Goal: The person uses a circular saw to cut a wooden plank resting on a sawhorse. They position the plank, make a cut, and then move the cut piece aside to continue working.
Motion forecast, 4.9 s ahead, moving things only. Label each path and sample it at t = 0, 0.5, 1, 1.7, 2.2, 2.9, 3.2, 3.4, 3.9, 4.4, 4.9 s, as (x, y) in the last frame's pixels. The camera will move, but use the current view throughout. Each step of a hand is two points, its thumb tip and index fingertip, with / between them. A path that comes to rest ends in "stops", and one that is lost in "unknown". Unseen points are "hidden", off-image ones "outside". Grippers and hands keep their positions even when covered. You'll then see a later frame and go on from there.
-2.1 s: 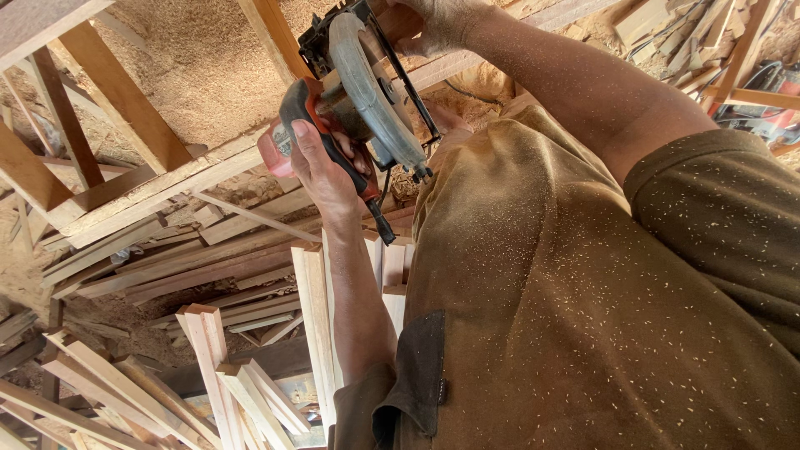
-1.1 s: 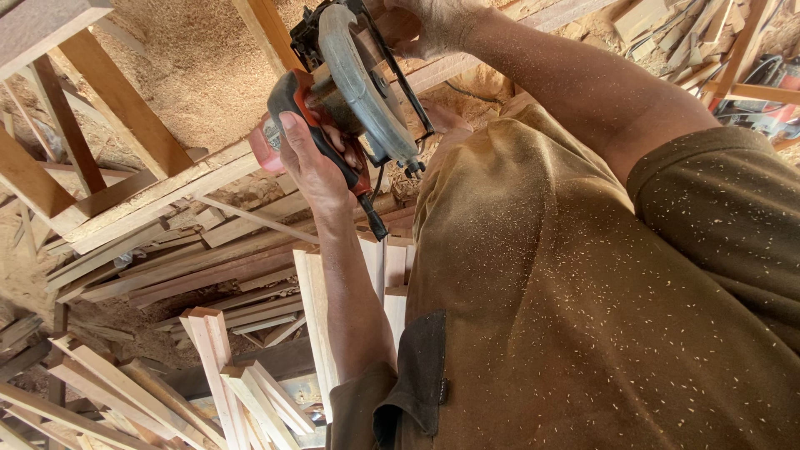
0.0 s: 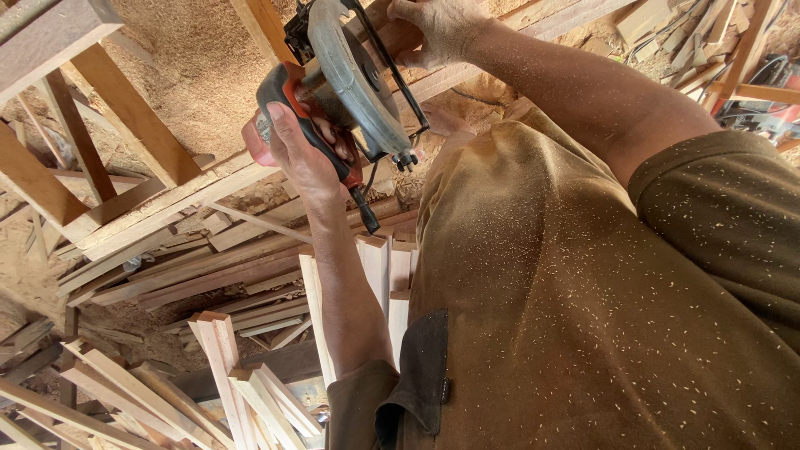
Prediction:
red and black circular saw with grey blade guard: (330, 87) (322, 98) (318, 85) (283, 181) (379, 186) (406, 174) (405, 167) (401, 162) (386, 147) (368, 120) (366, 152)
left hand: (271, 110)/(309, 97) (257, 117)/(290, 89) (250, 103)/(293, 87) (212, 230)/(247, 181) (339, 234)/(341, 192) (371, 210)/(371, 173) (366, 204)/(390, 192) (362, 194)/(380, 173) (342, 174)/(359, 144) (316, 140)/(339, 114) (313, 194)/(328, 157)
right hand: (403, 62)/(396, 19) (401, 75)/(394, 31) (410, 80)/(403, 42) (426, 94)/(399, 29) (457, 92)/(440, 23) (433, 103)/(427, 69) (436, 104)/(437, 72) (439, 104)/(439, 73) (441, 108)/(441, 75) (443, 106)/(439, 70) (444, 68)/(432, 26)

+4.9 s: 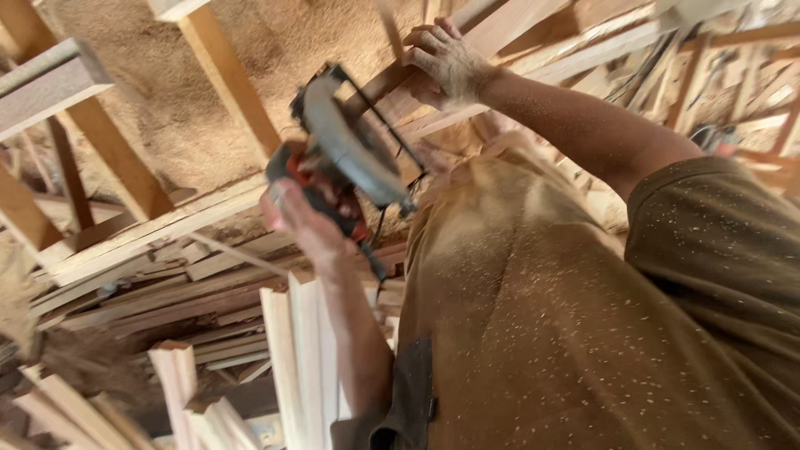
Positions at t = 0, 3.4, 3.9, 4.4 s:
red and black circular saw with grey blade guard: (332, 153) (321, 193) (324, 171) (323, 169)
left hand: (277, 187)/(297, 158) (274, 219)/(286, 183) (271, 193)/(291, 165) (272, 189)/(284, 159)
right hand: (417, 91)/(405, 54) (370, 121)/(369, 85) (365, 121)/(367, 107) (366, 120)/(368, 109)

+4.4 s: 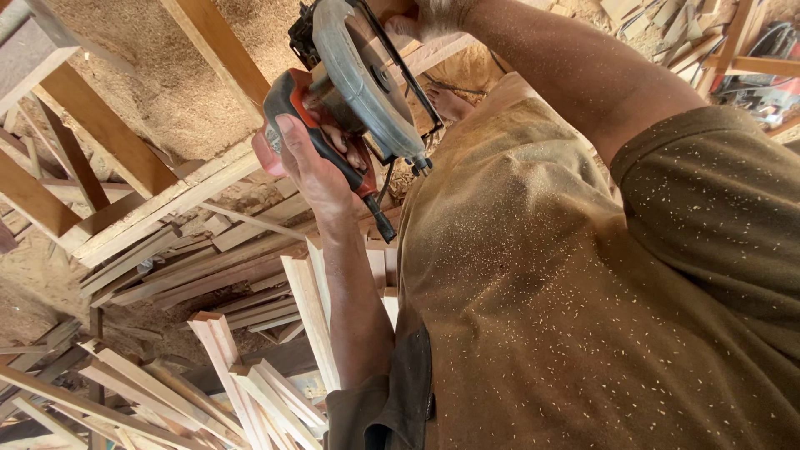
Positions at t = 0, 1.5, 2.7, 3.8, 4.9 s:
red and black circular saw with grey blade guard: (340, 90) (342, 87) (327, 75) (338, 96) (320, 84)
left hand: (278, 122)/(288, 83) (281, 119)/(304, 86) (263, 104)/(302, 89) (273, 115)/(306, 94) (250, 103)/(284, 82)

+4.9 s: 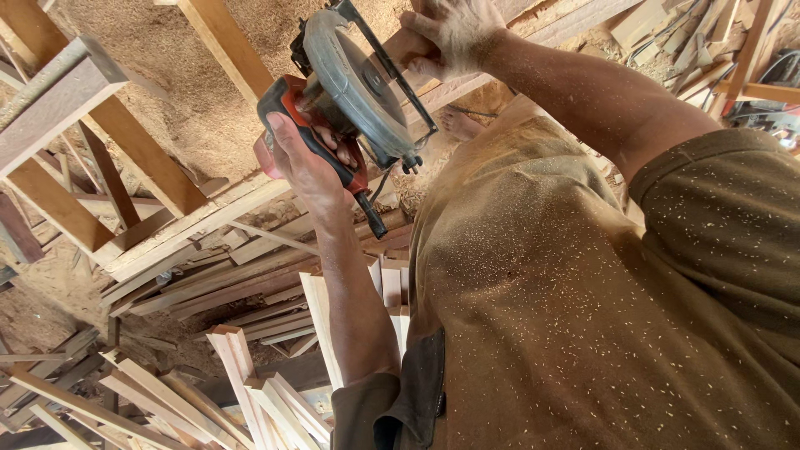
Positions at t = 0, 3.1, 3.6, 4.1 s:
red and black circular saw with grey blade guard: (335, 100) outside outside outside
left hand: (268, 118)/(301, 98) outside outside outside

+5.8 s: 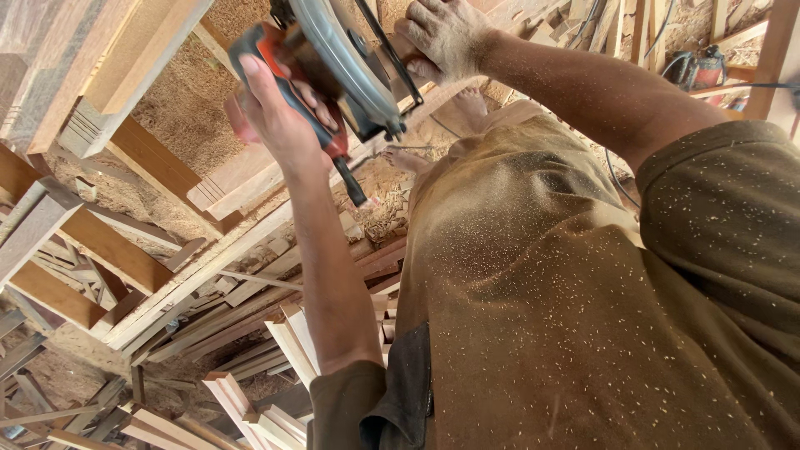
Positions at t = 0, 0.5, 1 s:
red and black circular saw with grey blade guard: (318, 56) (361, 128) (340, 111)
left hand: (234, 59)/(283, 69) (303, 161)/(333, 141) (276, 135)/(306, 105)

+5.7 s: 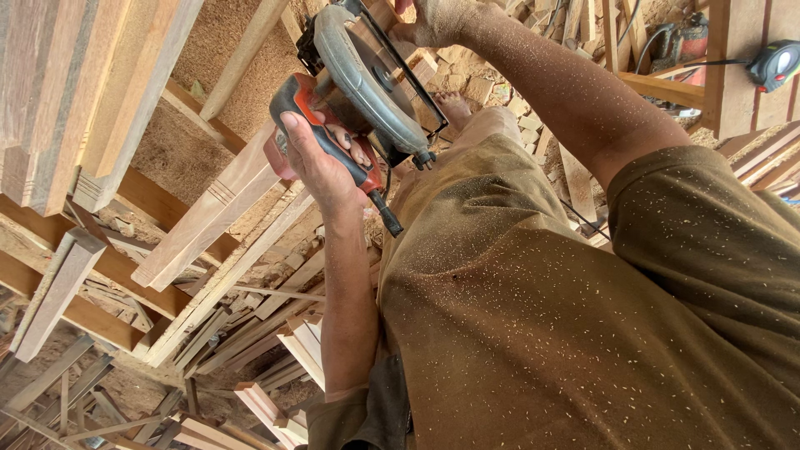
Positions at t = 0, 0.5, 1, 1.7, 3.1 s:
red and black circular saw with grey blade guard: (348, 95) (344, 92) (338, 85) (330, 70) (359, 102)
left hand: (282, 120)/(319, 120) (277, 115)/(316, 117) (268, 108)/(309, 111) (257, 89)/(300, 96) (292, 121)/(326, 119)

